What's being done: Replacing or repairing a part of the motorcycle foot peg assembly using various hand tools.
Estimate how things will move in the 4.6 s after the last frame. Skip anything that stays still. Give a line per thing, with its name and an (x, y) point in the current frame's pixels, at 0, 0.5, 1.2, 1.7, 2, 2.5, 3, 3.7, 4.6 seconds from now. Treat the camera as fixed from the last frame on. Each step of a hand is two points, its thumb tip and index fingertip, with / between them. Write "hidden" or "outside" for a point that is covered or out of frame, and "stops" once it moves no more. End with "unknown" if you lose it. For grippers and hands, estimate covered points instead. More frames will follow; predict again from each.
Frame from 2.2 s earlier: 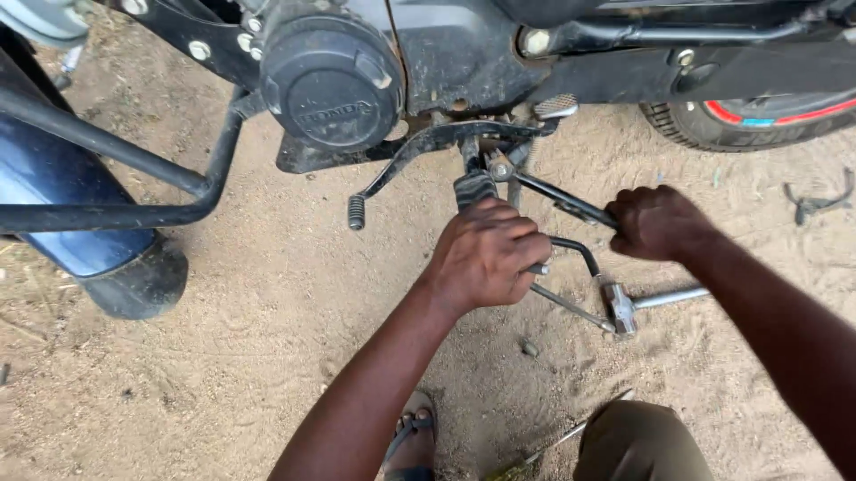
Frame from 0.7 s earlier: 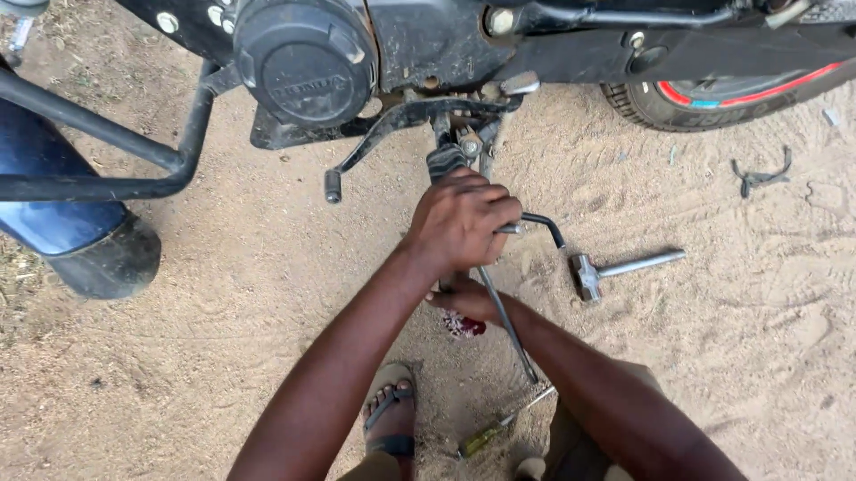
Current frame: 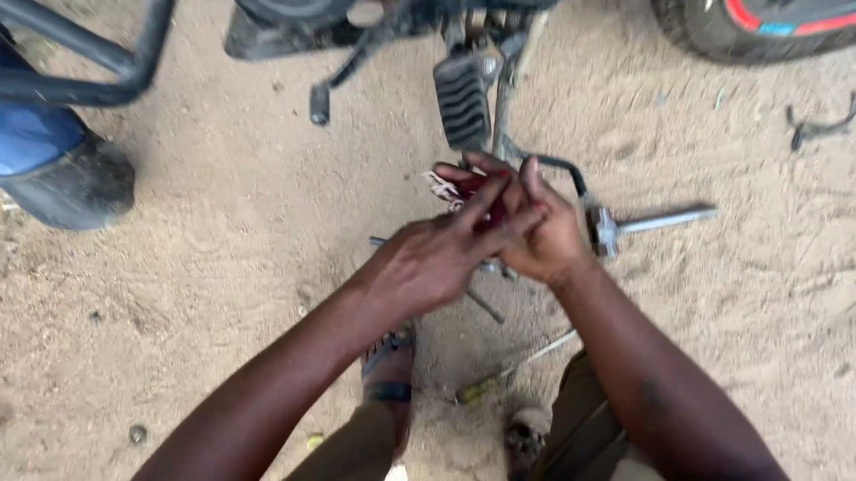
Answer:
T-handle socket wrench: (471, 294) (412, 362) (464, 399) (433, 362) (413, 369) (437, 387) (442, 381) stops
dark red rag: (471, 198) (381, 336) (427, 351) (365, 348) (342, 356) (380, 374) (384, 371) (385, 370) (389, 366)
small hooked coil spring: (503, 270) (503, 270) (504, 234) (505, 196) (505, 166) (532, 131) (499, 85) (496, 98) (517, 101)
black motorcycle side stand: (453, 199) (458, 177) stops
left hand: (446, 248)/(533, 215) (372, 324)/(386, 321) (416, 344)/(428, 343) (348, 346)/(369, 336) (328, 354)/(350, 343) (365, 369)/(382, 362) (373, 369)/(387, 363) (371, 366)/(384, 356) (375, 360)/(390, 354)
right hand: (536, 156)/(471, 160) (520, 246)/(525, 236) (498, 261)/(515, 238) (567, 153)/(572, 171) (512, 159)/(513, 172) (519, 148)/(516, 118) (488, 107)/(486, 86) (493, 110)/(492, 104) (521, 113)/(527, 81)

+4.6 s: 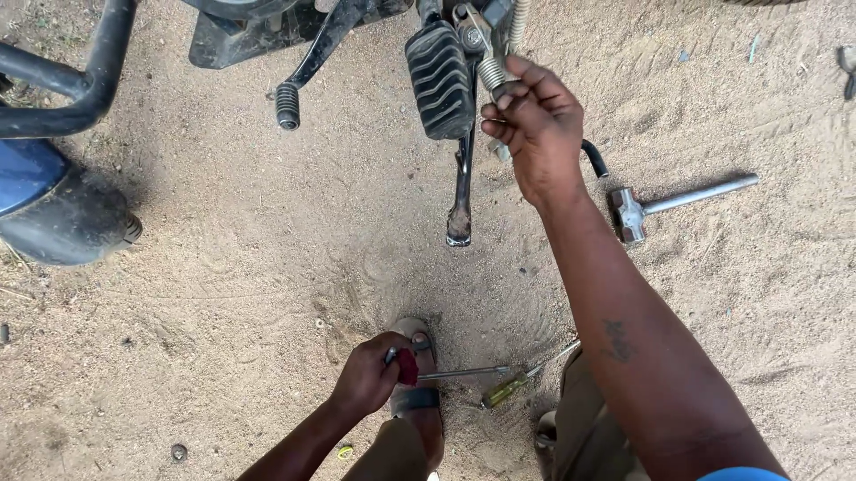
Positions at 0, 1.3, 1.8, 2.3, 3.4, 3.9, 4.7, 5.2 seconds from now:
T-handle socket wrench: (455, 374) (483, 398) (485, 397) (484, 397) (469, 395) (469, 395) (420, 386) (451, 393)
dark red rag: (407, 365) (443, 379) (442, 372) (439, 373) (439, 174) (450, 177) (430, 170) (469, 207)
small hooked coil spring: (491, 73) (487, 102) (464, 108) (472, 103) (466, 89) hidden hidden hidden
left hand: (393, 359)/(407, 353) (430, 371)/(444, 364) (431, 376)/(442, 363) (427, 376)/(435, 365) (437, 131)/(438, 122) (459, 113)/(449, 108) (435, 103)/(440, 109) (474, 133)/(457, 118)
right hand: (512, 94)/(514, 62) (485, 100)/(481, 80) (462, 116)/(457, 106) (466, 110)/(468, 108) (465, 98)/(468, 84) (517, 218)/(521, 224) (437, 402)/(468, 399) unknown

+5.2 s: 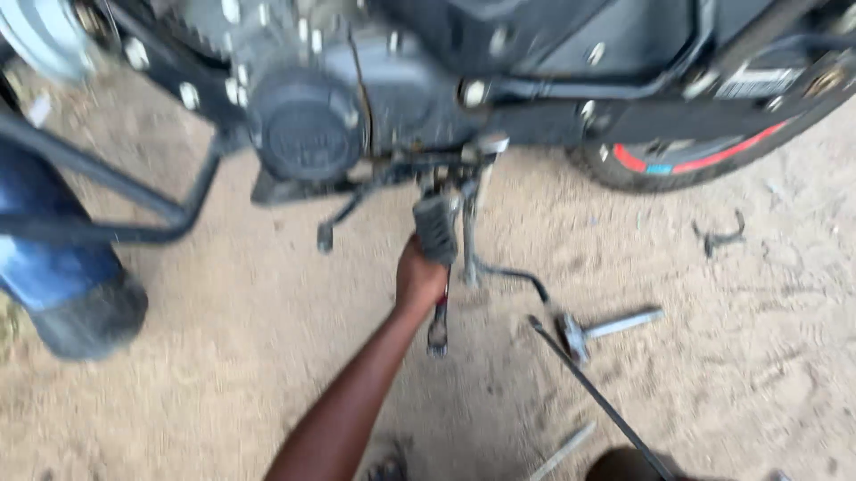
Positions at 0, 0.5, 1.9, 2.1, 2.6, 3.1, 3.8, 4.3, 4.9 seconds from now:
T-handle socket wrench: (427, 476) outside (368, 207) (342, 241) (322, 219) (336, 192) (354, 202) (490, 322) (468, 297)
dark red rag: (443, 297) (430, 243) hidden hidden hidden hidden hidden hidden hidden
left hand: (447, 242)/(433, 233) (434, 233)/(420, 235) (473, 291)/(464, 285) (453, 270)/(445, 257) (444, 255)/(437, 256) (432, 245)/(428, 242) (417, 249)/(421, 245) (415, 244)/(424, 242) (411, 251)/(420, 247)

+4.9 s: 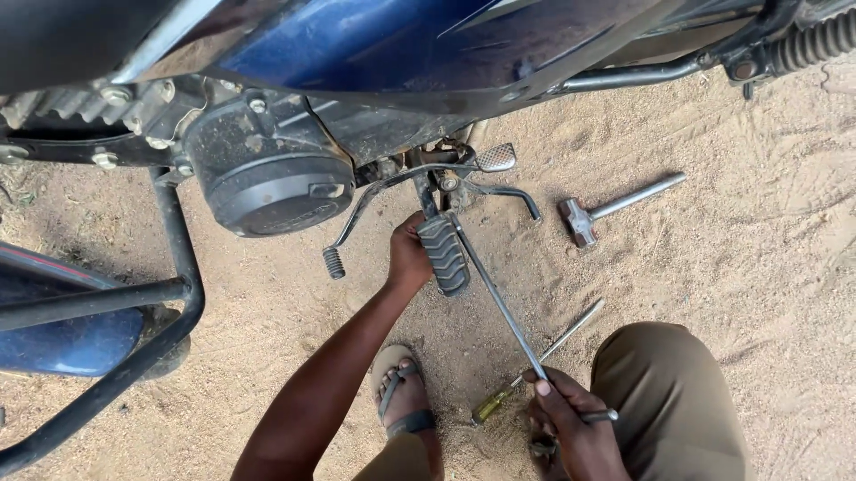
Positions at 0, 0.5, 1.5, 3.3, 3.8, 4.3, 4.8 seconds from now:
T-handle socket wrench: (502, 305) (484, 289) (481, 286) (503, 232) (487, 230) (465, 251) (482, 252)
left hand: (428, 222)/(436, 219) (428, 224)/(435, 226) (430, 228)/(436, 230) (607, 286)/(622, 268) (601, 318)/(637, 312) (403, 199)/(413, 190) (459, 201)/(452, 212)
right hand: (540, 385)/(525, 379) (513, 372)/(495, 362) (491, 371)/(488, 351) (618, 416)/(617, 419) (552, 366)/(551, 370) (490, 311)/(489, 314) (494, 303)/(500, 310)

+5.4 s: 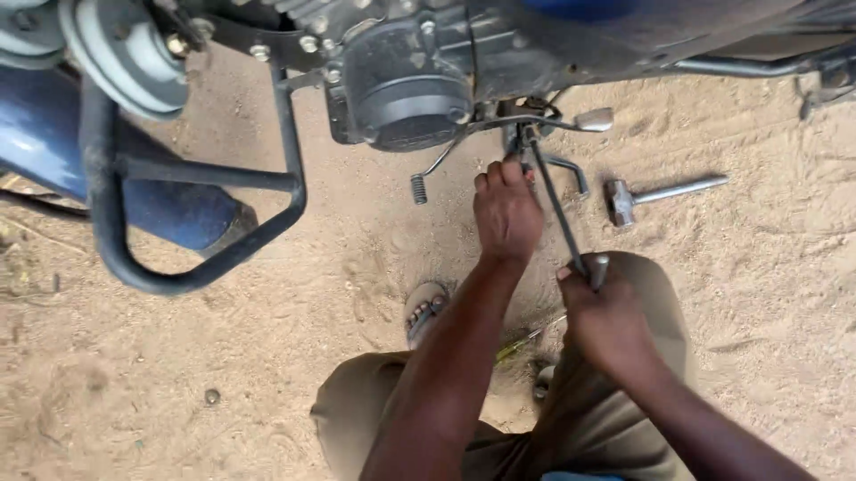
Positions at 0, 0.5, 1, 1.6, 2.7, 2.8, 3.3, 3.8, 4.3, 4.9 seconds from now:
T-handle socket wrench: (558, 207) (546, 220) (573, 219) (573, 242) (631, 244) (623, 257) (607, 291) (610, 260) (589, 248) (582, 248)
dark red rag: hidden hidden (559, 268) (563, 281) (620, 324) (608, 299) (588, 300) (626, 292) (598, 298) (603, 292)
left hand: (524, 178)/(512, 168) (516, 177)/(505, 170) (571, 189)/(588, 229) (551, 247)/(564, 267) (630, 249)/(628, 269) (615, 234)/(617, 256) (581, 238)/(582, 253) (634, 260)/(618, 265) (605, 260)/(598, 258) (611, 261)/(598, 249)
right hand: (564, 278)/(568, 284) (550, 278)/(563, 284) (568, 266)/(550, 282) (576, 298)/(568, 296) (645, 307)/(624, 318) (647, 329)/(627, 341) (653, 323)/(633, 318) (629, 330)/(606, 326) (614, 322)/(597, 315) (597, 309)/(584, 307)

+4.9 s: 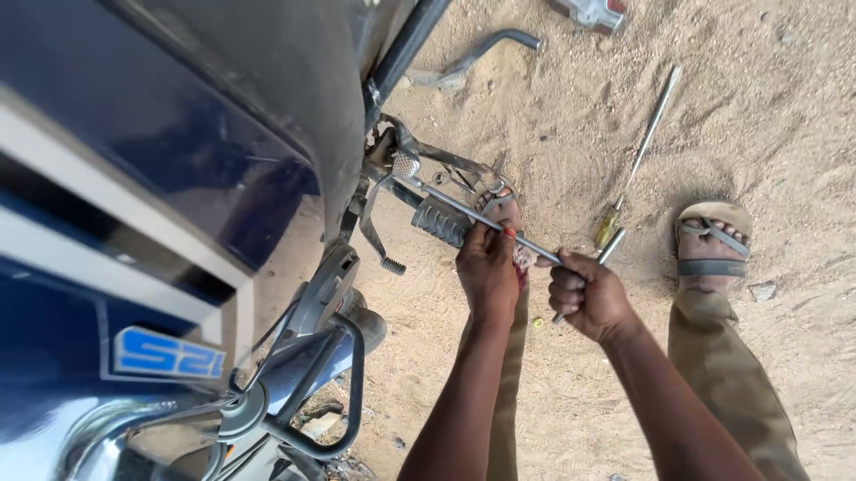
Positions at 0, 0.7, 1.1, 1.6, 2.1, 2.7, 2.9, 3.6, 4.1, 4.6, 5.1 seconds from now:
T-handle socket wrench: (487, 222) (469, 198) (463, 198) (511, 231) (508, 215) (508, 215) (511, 218) (510, 214) (550, 234) (583, 241) (577, 219)
dark red rag: (522, 267) hidden hidden hidden hidden hidden hidden hidden (499, 308) hidden hidden
left hand: (511, 226)/(500, 211) (521, 215)/(514, 196) (549, 219)/(540, 203) (474, 176)/(463, 162) (441, 170)/(440, 173) (434, 172)/(436, 173) (440, 175)/(439, 179) (437, 209)/(433, 197) (490, 276)/(490, 275) (579, 299)/(572, 295) (520, 276)/(516, 270)
right hand: (564, 252)/(542, 264) (561, 256)/(538, 264) (554, 263)/(541, 272) (555, 261)/(544, 273) (555, 275)/(538, 281) (568, 278)/(545, 275) (575, 275)/(555, 273) (572, 248)/(559, 258) (616, 259)/(610, 270) (636, 261)/(643, 266) (458, 167)/(458, 183)

